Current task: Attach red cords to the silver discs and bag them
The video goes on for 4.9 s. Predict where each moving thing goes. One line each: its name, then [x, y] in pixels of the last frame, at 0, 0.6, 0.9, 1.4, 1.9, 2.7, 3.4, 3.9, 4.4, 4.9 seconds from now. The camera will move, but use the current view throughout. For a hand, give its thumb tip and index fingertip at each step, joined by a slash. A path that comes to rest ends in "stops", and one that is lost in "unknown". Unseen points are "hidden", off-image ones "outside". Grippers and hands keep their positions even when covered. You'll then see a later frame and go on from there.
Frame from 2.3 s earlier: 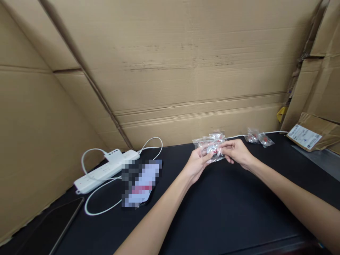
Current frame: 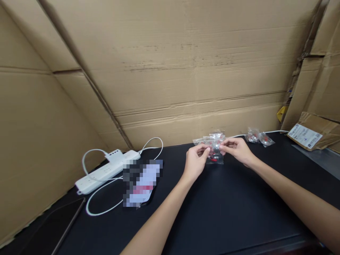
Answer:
clear zip bag: [215, 152] [218, 156] [217, 154] [217, 154] [215, 157] [217, 157] [214, 159] [217, 160] [216, 156] [254, 131]
pair of silver discs with red cords: [214, 157] [218, 160] [217, 157] [217, 158] [215, 160] [217, 162] [214, 162] [217, 161] [216, 156] [254, 133]
left hand: [213, 148]/[213, 149] [211, 146]/[210, 145] [209, 146]/[211, 147] [213, 147]/[211, 141] [212, 149]/[213, 150] [216, 153]/[217, 158] [209, 153]/[210, 158] [213, 155]/[213, 155] [215, 152]/[211, 150] [212, 151]/[210, 150]
right hand: [219, 147]/[220, 149] [223, 144]/[220, 142] [224, 143]/[221, 142] [219, 148]/[220, 144] [220, 148]/[220, 147] [216, 154]/[217, 154] [219, 152]/[219, 152] [222, 149]/[222, 150] [220, 159]/[220, 156] [256, 133]/[258, 136]

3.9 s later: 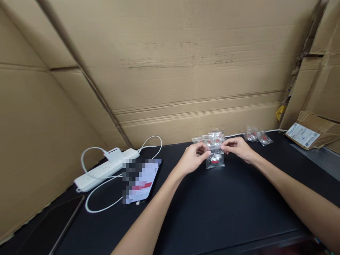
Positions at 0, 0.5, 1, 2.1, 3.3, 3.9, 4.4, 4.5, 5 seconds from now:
clear zip bag: [215, 158] [214, 154] [252, 130] [259, 143] stops
pair of silver discs with red cords: [215, 159] [214, 154] [252, 132] [259, 143] stops
clear zip bag: hidden hidden [213, 143] [213, 143] [213, 152] [204, 143] [207, 148] [207, 149] [203, 149]
silver disc: hidden hidden hidden hidden [212, 152] [204, 145] [207, 151] [208, 151] [219, 145]
silver disc: hidden hidden hidden hidden [213, 152] [205, 145] [208, 152] [209, 152] [220, 145]
red cord: hidden hidden hidden hidden [217, 154] [204, 150] [207, 155] [208, 155] [221, 149]
left hand: [212, 153]/[211, 154] [214, 150]/[209, 149] [210, 150]/[208, 149] [208, 156]/[208, 154] [211, 155]/[207, 153] [201, 138]/[200, 139] [207, 144]/[206, 139] [208, 145]/[207, 142] [200, 143]/[197, 144]
right hand: [221, 148]/[221, 149] [218, 157]/[218, 154] [254, 132]/[257, 135] [222, 151]/[218, 142] [219, 148]/[220, 146] [215, 150]/[211, 146] [213, 150]/[212, 149] [214, 150]/[212, 148] [223, 146]/[224, 146]

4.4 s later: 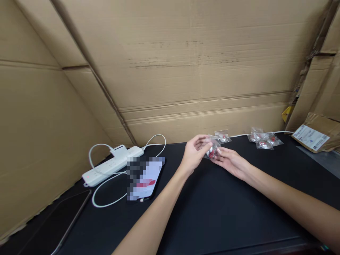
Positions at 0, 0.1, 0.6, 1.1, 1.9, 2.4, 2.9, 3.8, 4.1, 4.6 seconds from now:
clear zip bag: [211, 148] [211, 149] [206, 149] [200, 154] [178, 164] stops
silver disc: [211, 151] [212, 151] [223, 146] [225, 147] [221, 152] [218, 151] [211, 158] stops
silver disc: [212, 152] [213, 152] [224, 146] [225, 147] [222, 153] [222, 150] [227, 155] [226, 155] [226, 154] [226, 157]
red cord: [211, 154] [212, 155] [225, 149] [226, 153] [227, 161] [214, 151] hidden hidden hidden [212, 162]
left hand: [212, 143]/[210, 139] [212, 145]/[212, 141] [204, 143]/[201, 143] [191, 153]/[191, 147] [224, 160]/[222, 148] [222, 155]/[220, 149] [209, 155]/[210, 156] [211, 158]/[213, 159] [213, 155]/[212, 159] [209, 159]/[210, 165]
right hand: [217, 150]/[216, 148] [218, 150]/[217, 148] [227, 146]/[228, 147] [227, 145]/[228, 146] [221, 146]/[223, 150] [221, 143]/[223, 150] [226, 151]/[225, 154] [229, 155]/[229, 158] [228, 154]/[230, 156] [230, 154]/[227, 160]

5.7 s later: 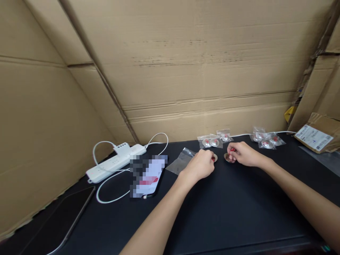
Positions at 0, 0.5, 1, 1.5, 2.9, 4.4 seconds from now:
silver disc: hidden hidden [214, 157] [210, 151] [218, 152] [219, 150]
red cord: hidden [226, 167] [226, 168] [222, 160] [222, 152] [221, 150]
red cord: [233, 150] [241, 147] [237, 150] stops
right hand: [232, 153]/[230, 156] [238, 148]/[235, 151] [231, 152]/[228, 152] [222, 157]/[223, 157] [222, 153]/[219, 152] [220, 152]/[219, 153]

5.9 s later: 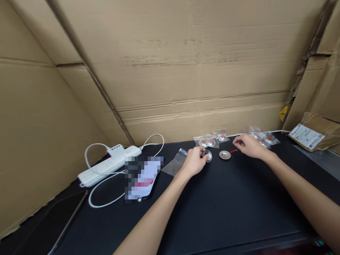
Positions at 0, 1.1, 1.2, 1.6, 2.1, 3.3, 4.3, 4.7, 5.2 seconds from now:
silver disc: [225, 154] [227, 155] [222, 152] [211, 152] [214, 148] [216, 149] [216, 149] [222, 145] [215, 143]
red cord: [234, 151] [226, 151] [224, 147] [219, 144] [220, 150] [220, 147] [216, 150] [222, 145] hidden
left hand: [209, 155]/[208, 155] [211, 153]/[210, 153] [216, 153]/[214, 151] [211, 151]/[215, 152] [215, 151]/[219, 148] [218, 150]/[215, 148] [208, 148]/[209, 146] [208, 158]/[207, 156] [214, 152]/[215, 153]
right hand: [234, 144]/[232, 146] [226, 152]/[224, 155] [223, 150]/[222, 151] [220, 146]/[215, 148] [219, 150]/[215, 149] [218, 149]/[215, 150] [217, 150]/[217, 146] [222, 143]/[225, 142] [219, 147]/[213, 143]

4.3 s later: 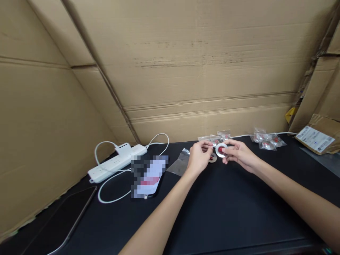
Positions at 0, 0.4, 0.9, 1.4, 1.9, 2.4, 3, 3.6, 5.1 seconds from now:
silver disc: [213, 158] [213, 159] [217, 155] [216, 146] [217, 145] [214, 147] [214, 152] [219, 150] [217, 150]
silver disc: [221, 149] [227, 146] [220, 143] [217, 145] [218, 144] [222, 146] [220, 149] [222, 148] [219, 148]
red cord: [221, 150] [227, 146] hidden hidden hidden [225, 148] hidden hidden [221, 151]
left hand: [213, 148]/[214, 146] [212, 158]/[211, 156] [219, 153]/[220, 153] [215, 143]/[217, 142] [216, 142]/[217, 142] [223, 151]/[220, 144] [222, 155]/[224, 144] [223, 158]/[228, 145] [220, 154]/[222, 142]
right hand: [222, 150]/[222, 147] [227, 144]/[229, 143] [224, 147]/[218, 143] [222, 149]/[217, 141] [221, 147]/[217, 139] [224, 145]/[225, 150] [220, 149]/[224, 154] [217, 154]/[223, 154] [219, 151]/[224, 155]

